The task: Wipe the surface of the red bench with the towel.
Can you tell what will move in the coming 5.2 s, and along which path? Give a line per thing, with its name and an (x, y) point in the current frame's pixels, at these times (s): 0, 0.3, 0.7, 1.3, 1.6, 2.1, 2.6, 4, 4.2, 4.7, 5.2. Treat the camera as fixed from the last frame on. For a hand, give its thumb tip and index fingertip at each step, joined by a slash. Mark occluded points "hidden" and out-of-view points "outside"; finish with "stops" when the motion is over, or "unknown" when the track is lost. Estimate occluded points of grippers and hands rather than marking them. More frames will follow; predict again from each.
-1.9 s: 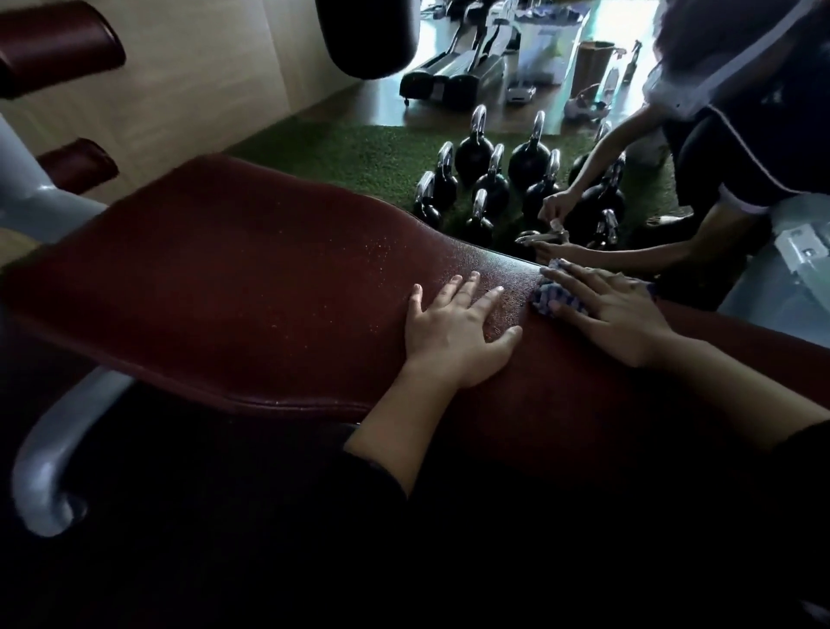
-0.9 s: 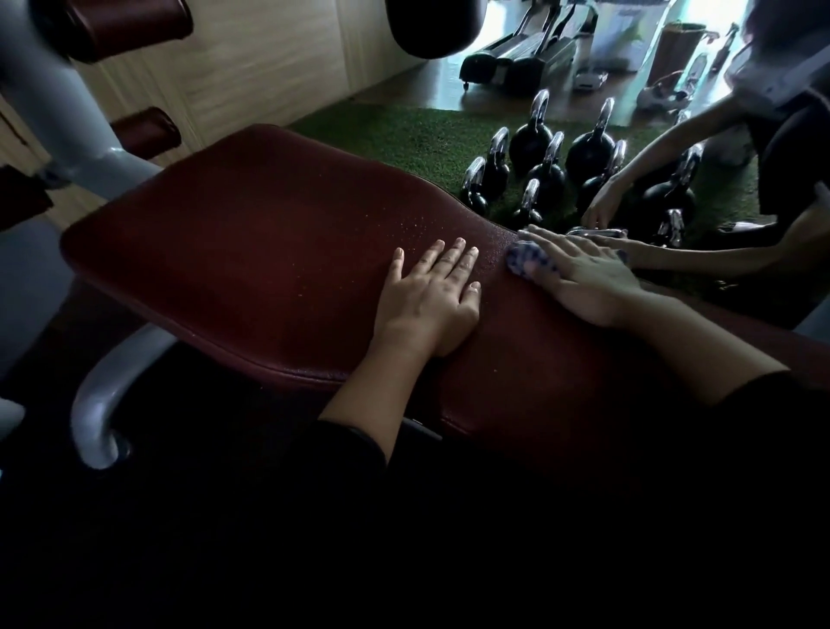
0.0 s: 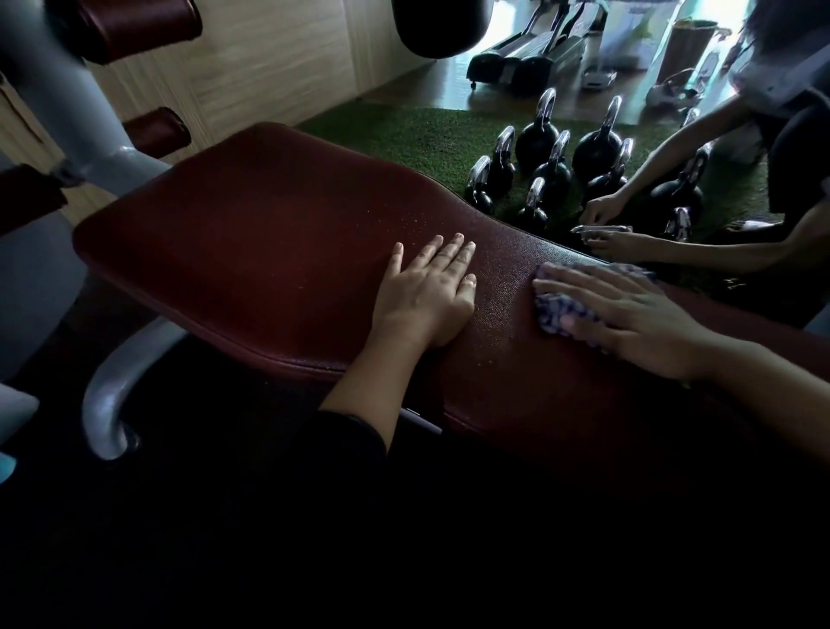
blue and white checkered towel: (577, 300) (554, 269) (513, 330) (544, 341) (474, 383) (469, 358) (476, 335) (419, 197) (448, 222) (424, 194) (399, 209)
left hand: (469, 271)/(470, 232) (467, 276)/(469, 240) (427, 302)/(431, 259) (425, 299)/(431, 259) (420, 296)/(430, 258) (415, 294)/(429, 257) (411, 293)/(428, 257) (369, 246)/(355, 213) (368, 247)/(356, 212) (359, 243)/(351, 211) (360, 242)/(348, 210)
right hand: (572, 319)/(541, 272) (521, 285)/(512, 245) (483, 358)/(461, 299) (511, 360)/(490, 309) (439, 431)/(420, 364) (430, 398)/(413, 337) (443, 368)/(422, 308) (397, 210)/(395, 182) (425, 231)/(426, 204) (403, 197)/(408, 173) (367, 224)/(363, 196)

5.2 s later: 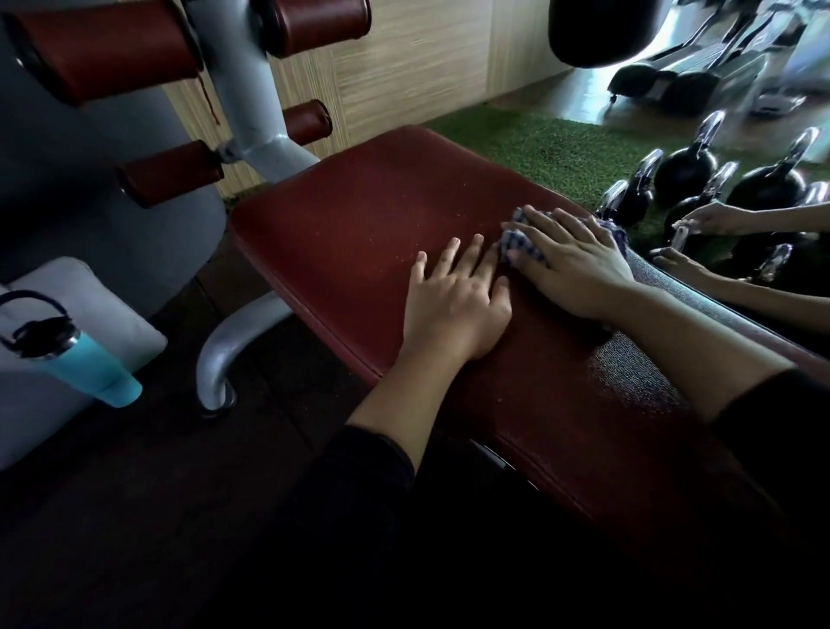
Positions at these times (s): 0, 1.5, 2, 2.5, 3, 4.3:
blue and white checkered towel: (547, 240) (469, 355) (525, 318) (567, 365) (516, 428) (489, 241)
left hand: (501, 272)/(491, 233) (423, 298)/(450, 265) (423, 293)/(448, 264) (421, 294)/(445, 264) (430, 298)/(445, 265) (430, 213)/(436, 189)
right hand: (509, 252)/(507, 218) (435, 394)/(424, 318) (495, 345)/(482, 281) (559, 390)/(523, 317) (502, 485)/(460, 405) (460, 259)/(440, 225)

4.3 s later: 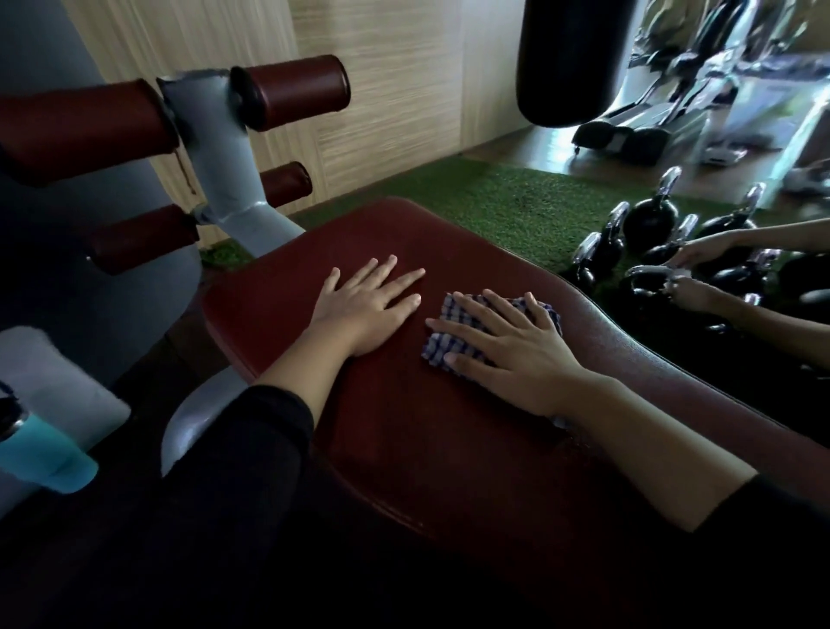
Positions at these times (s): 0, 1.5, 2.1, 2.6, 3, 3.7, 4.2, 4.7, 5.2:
blue and white checkered towel: (480, 332) (516, 317) (529, 313) (478, 294) (479, 309) (429, 385) (381, 456) (348, 447) (353, 375)
left hand: (416, 294)/(421, 266) (410, 288)/(417, 259) (407, 288)/(415, 260) (408, 295)/(414, 267) (350, 326)/(365, 292) (340, 320)/(365, 292) (336, 318)/(362, 291) (336, 318)/(362, 292) (320, 314)/(338, 294)
right hand: (451, 354)/(428, 312) (482, 317)/(493, 275) (500, 310)/(512, 271) (446, 295)/(455, 259) (442, 315)/(443, 277) (405, 407)/(391, 353) (357, 512)/(331, 439) (320, 506)/(293, 440) (312, 407)/(314, 340)

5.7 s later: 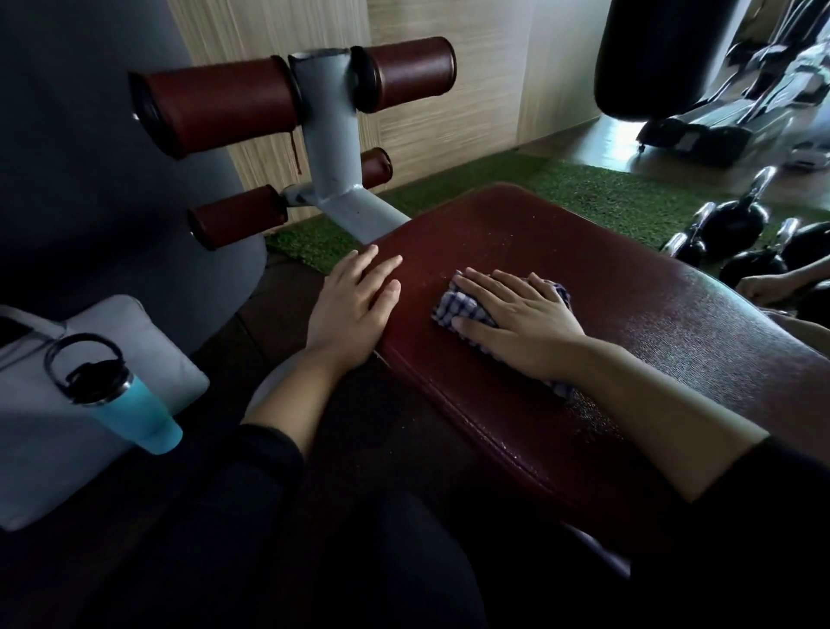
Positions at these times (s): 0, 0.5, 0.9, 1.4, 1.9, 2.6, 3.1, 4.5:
blue and white checkered towel: (493, 311) (491, 354) (429, 353) (425, 325) (510, 307) (543, 257) (511, 253) (529, 255)
left hand: (393, 279)/(397, 254) (379, 275)/(394, 254) (376, 274)/(392, 254) (376, 275)/(391, 256) (424, 253)/(427, 231) (428, 254)/(435, 228) (430, 254)/(435, 227) (472, 230)/(468, 202)
right hand: (453, 317)/(453, 268) (475, 383)/(436, 327) (410, 384)/(378, 328) (399, 350)/(377, 302) (489, 324)/(461, 285) (512, 261)/(510, 229) (480, 260)/(478, 226) (501, 259)/(494, 228)

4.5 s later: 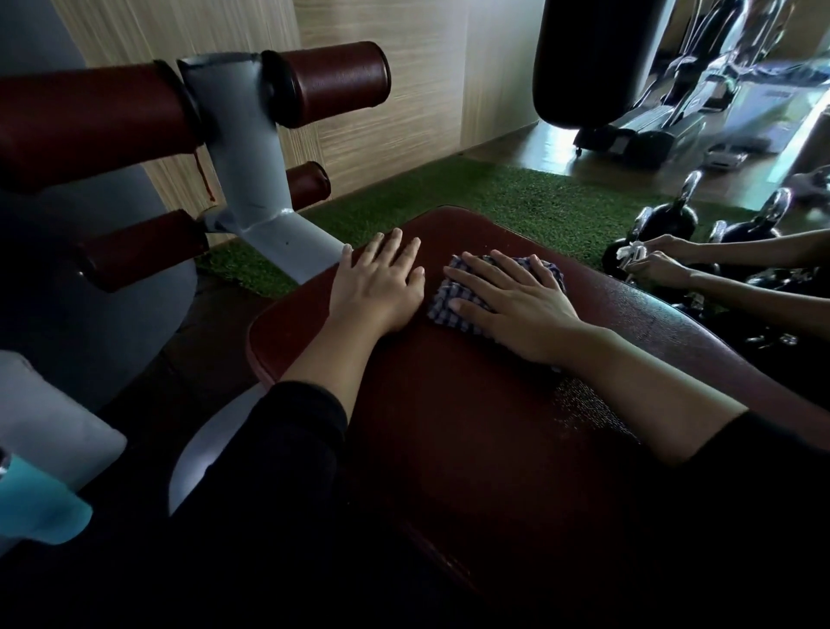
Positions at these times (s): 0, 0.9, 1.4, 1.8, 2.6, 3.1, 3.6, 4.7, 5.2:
blue and white checkered towel: (486, 296) (468, 249) (494, 255) (476, 227) (457, 255) (380, 264) (418, 246) (426, 298) (353, 326)
left hand: (420, 265)/(413, 231) (412, 260)/(402, 224) (410, 261)/(402, 225) (408, 259)/(401, 225) (347, 291)/(331, 255) (320, 288)/(317, 257) (317, 289)/(316, 256) (317, 289)/(316, 258) (319, 293)/(315, 277)
right hand: (455, 303)/(445, 264) (439, 253)/(429, 225) (467, 256)/(456, 229) (460, 217)/(463, 199) (422, 258)/(427, 228) (341, 269)/(340, 242) (382, 249)/(381, 224) (401, 312)/(386, 270) (330, 296)/(311, 276)

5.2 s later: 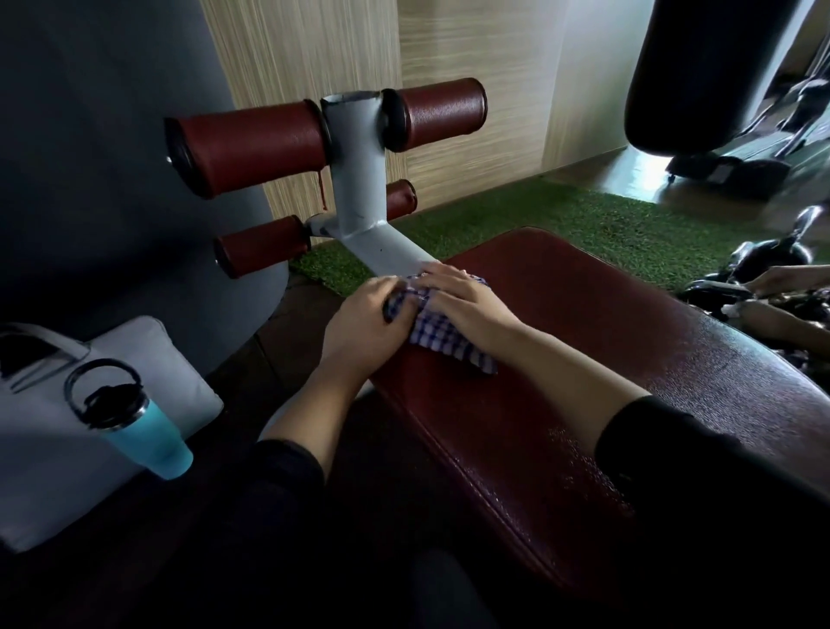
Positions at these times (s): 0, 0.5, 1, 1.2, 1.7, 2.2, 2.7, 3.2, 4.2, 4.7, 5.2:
blue and white checkered towel: (438, 324) (413, 320) (386, 320) (406, 316) (377, 312) (370, 314) (379, 339) (534, 355) (564, 340) outside hidden
left hand: (414, 292)/(409, 280) (420, 295)/(421, 263) (436, 299)/(422, 261) (464, 305)/(463, 265) (430, 283)/(421, 253) (410, 281)/(399, 259) (411, 318)/(405, 279) (539, 274)/(543, 250) (484, 314)/(471, 286) (688, 249)/(658, 253) unknown
right hand: (423, 296)/(408, 278) (485, 299)/(482, 271) (487, 298)/(482, 271) (487, 299)/(482, 270) (487, 299)/(482, 270) (487, 299)/(483, 271) (501, 291)/(497, 270) (557, 283)/(559, 263) (534, 327)/(534, 296) outside unknown

